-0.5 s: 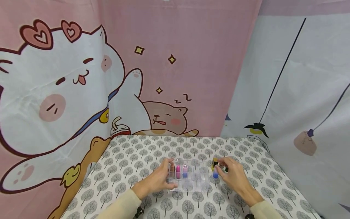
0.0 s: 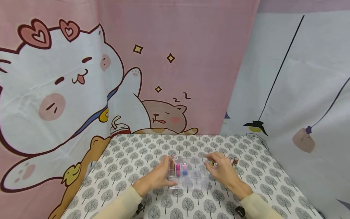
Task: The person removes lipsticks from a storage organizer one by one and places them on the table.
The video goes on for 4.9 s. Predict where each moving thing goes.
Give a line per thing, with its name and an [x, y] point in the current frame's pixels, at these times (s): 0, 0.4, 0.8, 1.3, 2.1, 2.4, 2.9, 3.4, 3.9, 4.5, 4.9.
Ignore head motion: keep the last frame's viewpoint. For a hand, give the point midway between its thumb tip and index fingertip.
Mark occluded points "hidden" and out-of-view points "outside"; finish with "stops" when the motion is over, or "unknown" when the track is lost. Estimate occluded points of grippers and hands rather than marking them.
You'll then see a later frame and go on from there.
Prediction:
pink and blue gradient lipstick: [185, 169] [185, 169] [185, 169] [185, 169] [184, 170] [185, 170] [185, 167] [187, 165] [195, 164] [206, 161] [213, 160]
right hand: [209, 161] [200, 164] [193, 166] [189, 166] [187, 167] [188, 167] [188, 164] [191, 162] [198, 160] [210, 156] [218, 155]

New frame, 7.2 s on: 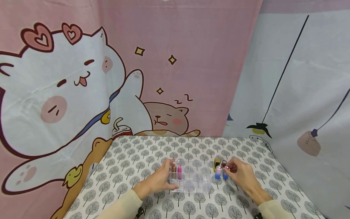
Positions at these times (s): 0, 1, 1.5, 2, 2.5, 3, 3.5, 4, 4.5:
right hand: [230, 169] [230, 168] [229, 162] [216, 162] [195, 166] [186, 169] [181, 172] [183, 171] [184, 170]

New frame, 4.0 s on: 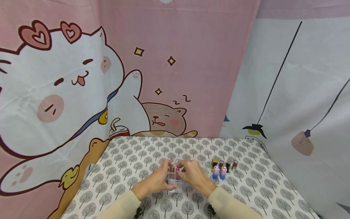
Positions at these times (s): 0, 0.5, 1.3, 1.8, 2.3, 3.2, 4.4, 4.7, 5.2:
hot pink lipstick: [178, 172] [179, 170] [182, 167] [187, 166] [191, 164] [207, 159] [230, 157] [232, 160] [231, 168]
right hand: [181, 171] [182, 170] [185, 165] [191, 163] [196, 161] [212, 156] [234, 154] [237, 157] [236, 166]

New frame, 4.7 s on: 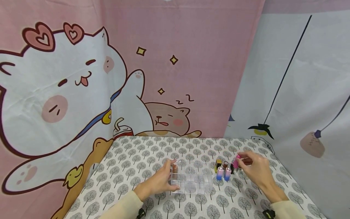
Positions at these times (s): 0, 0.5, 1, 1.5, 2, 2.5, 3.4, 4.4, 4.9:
hot pink lipstick: [236, 162] [235, 170] [234, 173] stops
right hand: [242, 158] [241, 168] [240, 171] [240, 170] [240, 169] [241, 165] [231, 160] [208, 160] [196, 163]

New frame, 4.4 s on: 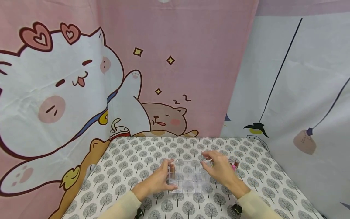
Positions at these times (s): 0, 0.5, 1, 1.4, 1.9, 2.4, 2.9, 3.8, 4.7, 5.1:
right hand: [205, 159] [194, 162] [184, 164] [180, 166] [178, 168] [177, 170] [177, 170] [177, 170] [177, 169] [178, 166]

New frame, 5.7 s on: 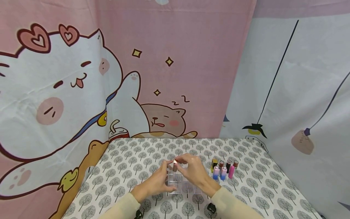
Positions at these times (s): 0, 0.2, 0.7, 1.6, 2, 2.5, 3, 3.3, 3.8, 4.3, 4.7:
bronze lipstick: [175, 167] [177, 166] [186, 165] [200, 161] [209, 159] [221, 157] [233, 155] [237, 155] [241, 160] [240, 168] [239, 171]
right hand: [179, 163] [181, 162] [190, 161] [206, 157] [215, 156] [228, 152] [240, 151] [245, 151] [248, 156] [245, 162] [245, 165]

